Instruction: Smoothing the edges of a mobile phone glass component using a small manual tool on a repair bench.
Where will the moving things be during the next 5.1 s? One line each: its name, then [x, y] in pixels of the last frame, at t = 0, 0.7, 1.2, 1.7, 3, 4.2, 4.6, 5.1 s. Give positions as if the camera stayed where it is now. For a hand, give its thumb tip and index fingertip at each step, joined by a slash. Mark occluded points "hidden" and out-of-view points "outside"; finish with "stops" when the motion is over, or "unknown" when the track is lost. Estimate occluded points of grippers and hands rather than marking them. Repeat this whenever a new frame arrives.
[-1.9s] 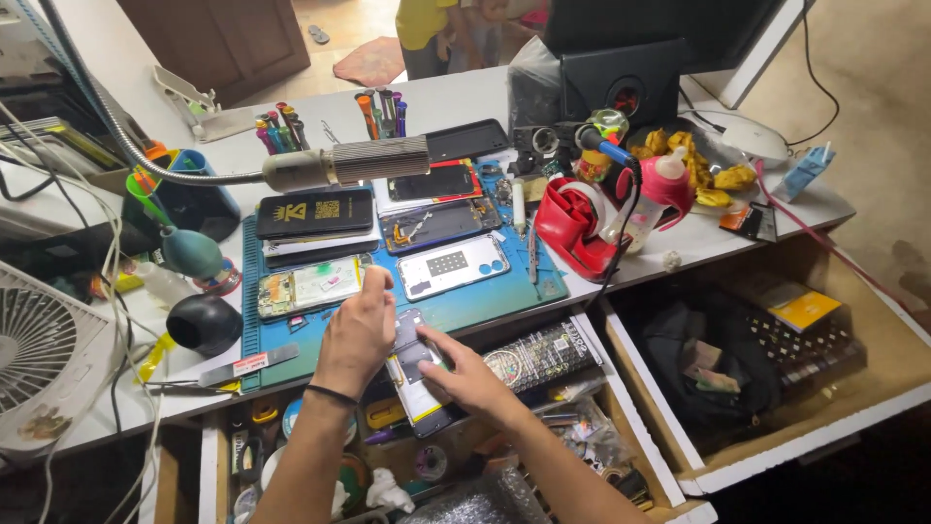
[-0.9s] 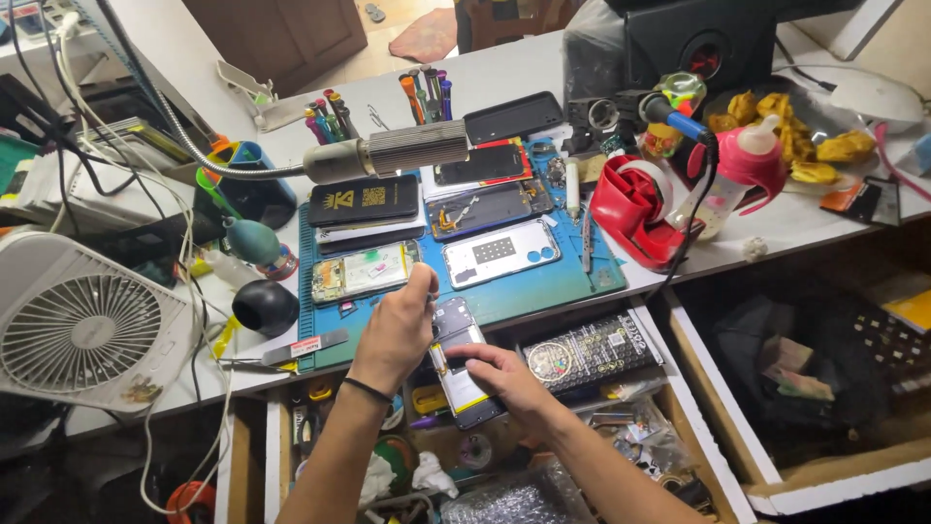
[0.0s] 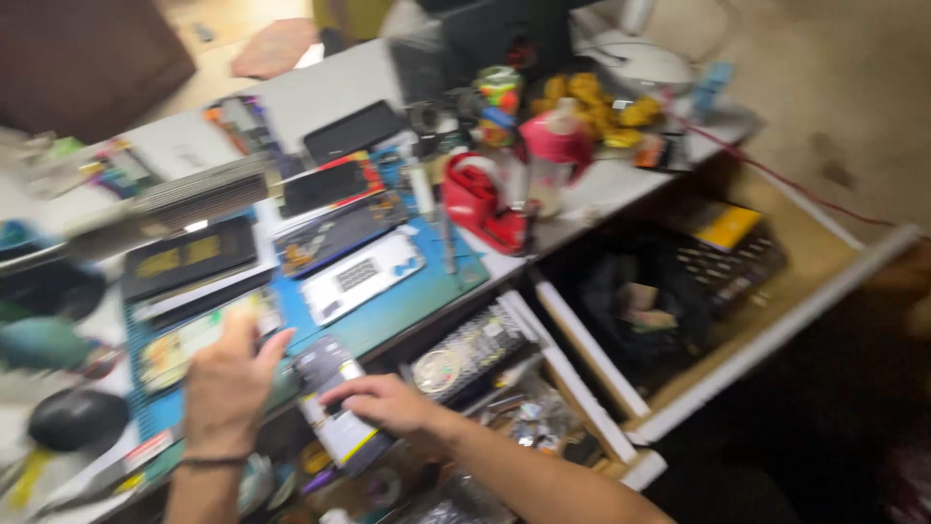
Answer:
small precision screwdriver: hidden [305, 353] [276, 350] [291, 354] [276, 362] stops
left hand: [288, 338]/[257, 344] [310, 357]/[306, 337] [298, 344]/[276, 337] [321, 356]/[290, 344] [287, 370]/[282, 344] stops
right hand: [346, 407]/[321, 402] [354, 409]/[330, 406] [352, 411]/[323, 407] [351, 407]/[324, 401] [350, 414]/[321, 379] [348, 413]/[322, 378] [354, 413]/[330, 380] [358, 418]/[336, 387]

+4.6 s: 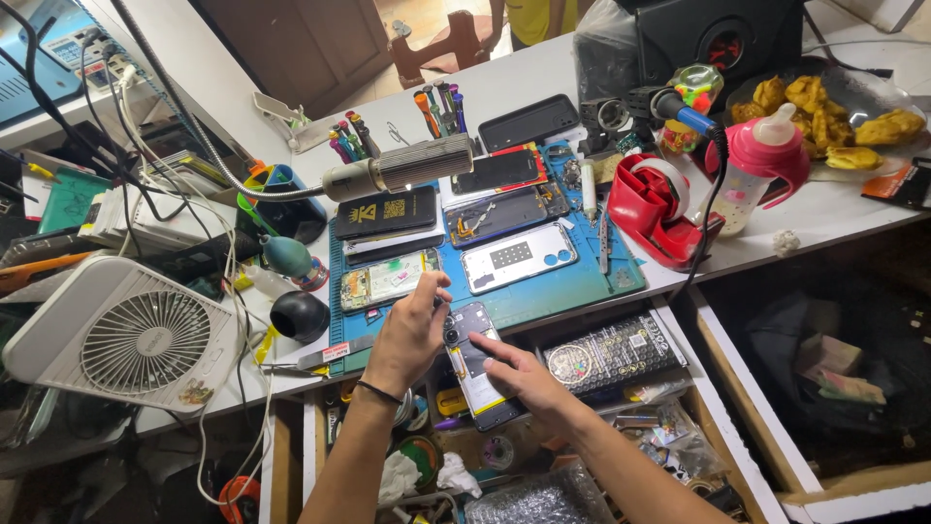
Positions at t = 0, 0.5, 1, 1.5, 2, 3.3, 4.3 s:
small precision screwdriver: [438, 301] [439, 302] [439, 301] [436, 304] [453, 320] [469, 303] [471, 303]
left hand: [444, 309]/[449, 286] [444, 310]/[450, 287] [445, 309]/[450, 286] [448, 316]/[450, 291] [469, 338]/[474, 310] [474, 314]/[483, 289] [487, 315]/[476, 289]
right hand: [487, 366]/[472, 330] [488, 371]/[474, 339] [486, 367]/[471, 331] [498, 342]/[462, 358] [491, 348]/[490, 373] [478, 355]/[499, 386] [483, 356]/[499, 386]

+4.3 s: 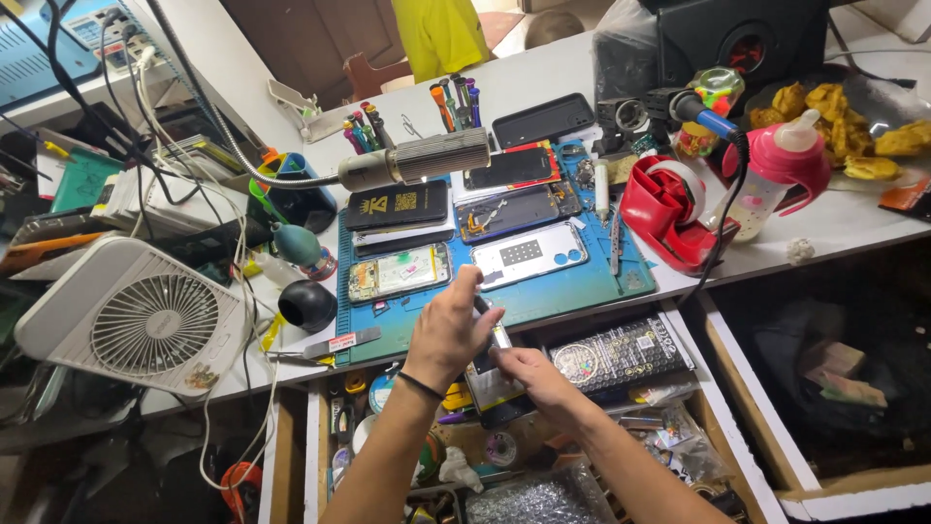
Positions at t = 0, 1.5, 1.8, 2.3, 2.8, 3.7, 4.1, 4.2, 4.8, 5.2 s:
small precision screwdriver: [479, 301] [503, 320] [505, 321] [491, 316] [423, 266] [485, 302] [497, 299] stops
left hand: [494, 314]/[484, 288] [488, 322]/[486, 325] [487, 321]/[487, 329] [483, 322]/[475, 324] [441, 271]/[440, 270] [487, 303]/[480, 303] [475, 301]/[479, 307] stops

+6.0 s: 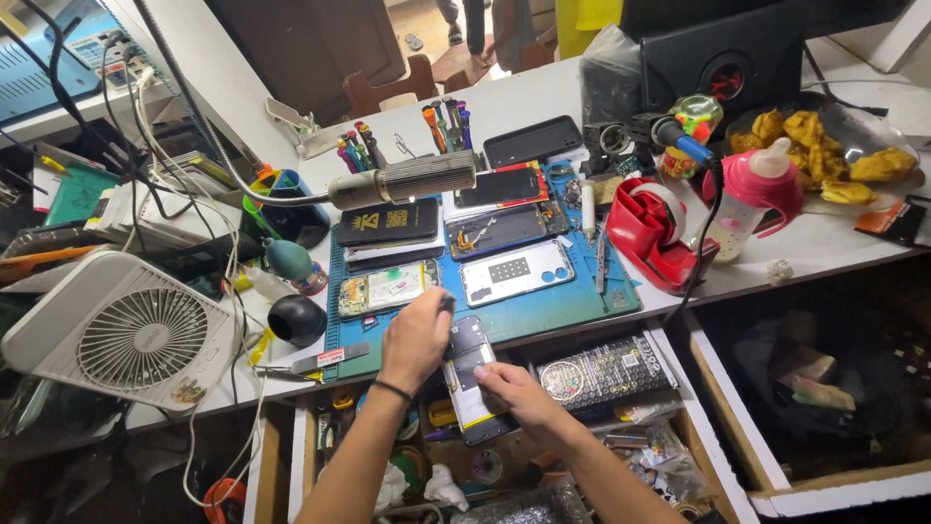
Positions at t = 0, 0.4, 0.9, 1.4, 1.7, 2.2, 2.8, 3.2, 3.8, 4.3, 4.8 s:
small precision screwdriver: [447, 303] [435, 383] [424, 391] [419, 388] [420, 388] [435, 389] [361, 376] [373, 317] [397, 328] stops
left hand: [446, 307]/[450, 313] [464, 381]/[440, 397] [458, 389]/[433, 403] [454, 389]/[427, 403] [457, 387]/[432, 400] [464, 394]/[436, 405] [367, 374]/[375, 356] [387, 319]/[366, 296] [411, 324]/[393, 305] stops
right hand: [476, 372]/[492, 390] [482, 361]/[498, 383] [516, 283]/[525, 306] [473, 265]/[486, 272] [479, 286]/[496, 246] [477, 395]/[462, 354] [464, 396]/[458, 358] stops

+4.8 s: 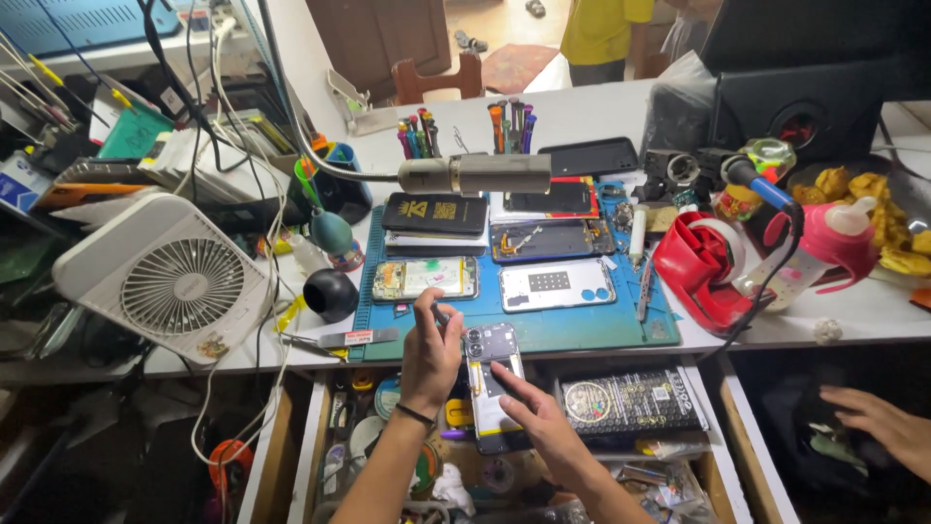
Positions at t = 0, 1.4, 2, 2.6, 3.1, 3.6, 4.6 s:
small precision screwdriver: [441, 317] [462, 301] [457, 313] [463, 317] [464, 312] [459, 308] [452, 340]
left hand: [457, 317]/[441, 296] [480, 309]/[457, 302] [488, 319]/[463, 302] [481, 325]/[459, 303] [478, 317]/[461, 295] [466, 320]/[468, 299] [463, 342]/[464, 346]
right hand: [498, 397]/[492, 363] [498, 397]/[493, 360] [500, 396]/[493, 362] [500, 402]/[490, 368] [501, 403]/[483, 380] stops

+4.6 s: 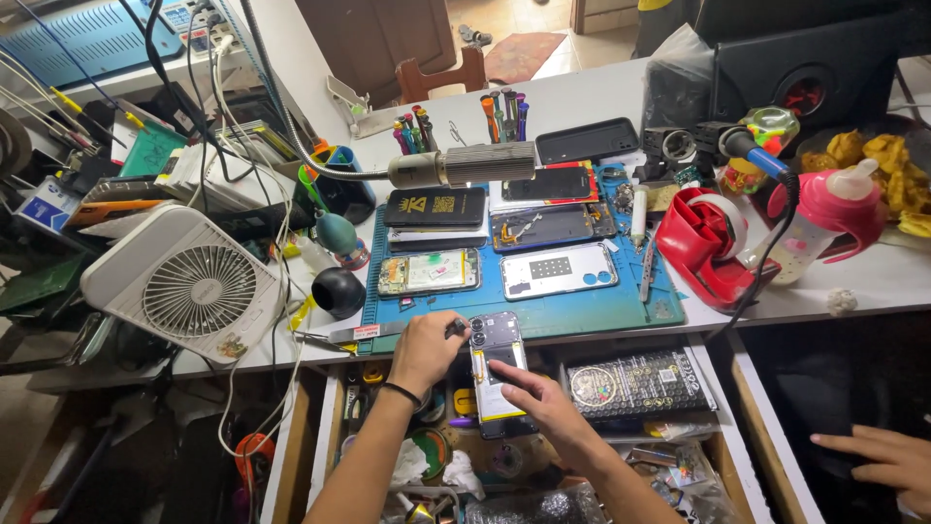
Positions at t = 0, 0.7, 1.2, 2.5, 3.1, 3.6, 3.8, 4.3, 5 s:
small precision screwdriver: [454, 329] [461, 331] [483, 298] [485, 288] [493, 288] [493, 287] [494, 287] [504, 291] [498, 282]
left hand: [465, 331]/[466, 334] [456, 335]/[458, 336] [481, 300]/[484, 301] [499, 284]/[493, 276] [506, 286]/[503, 279] [506, 285]/[503, 277] [508, 285]/[504, 278] [513, 304]/[515, 278] [496, 300]/[507, 267]
right hand: [501, 390]/[489, 362] [499, 392]/[489, 363] [499, 390]/[489, 363] [500, 390]/[485, 384] [500, 390]/[483, 378] stops

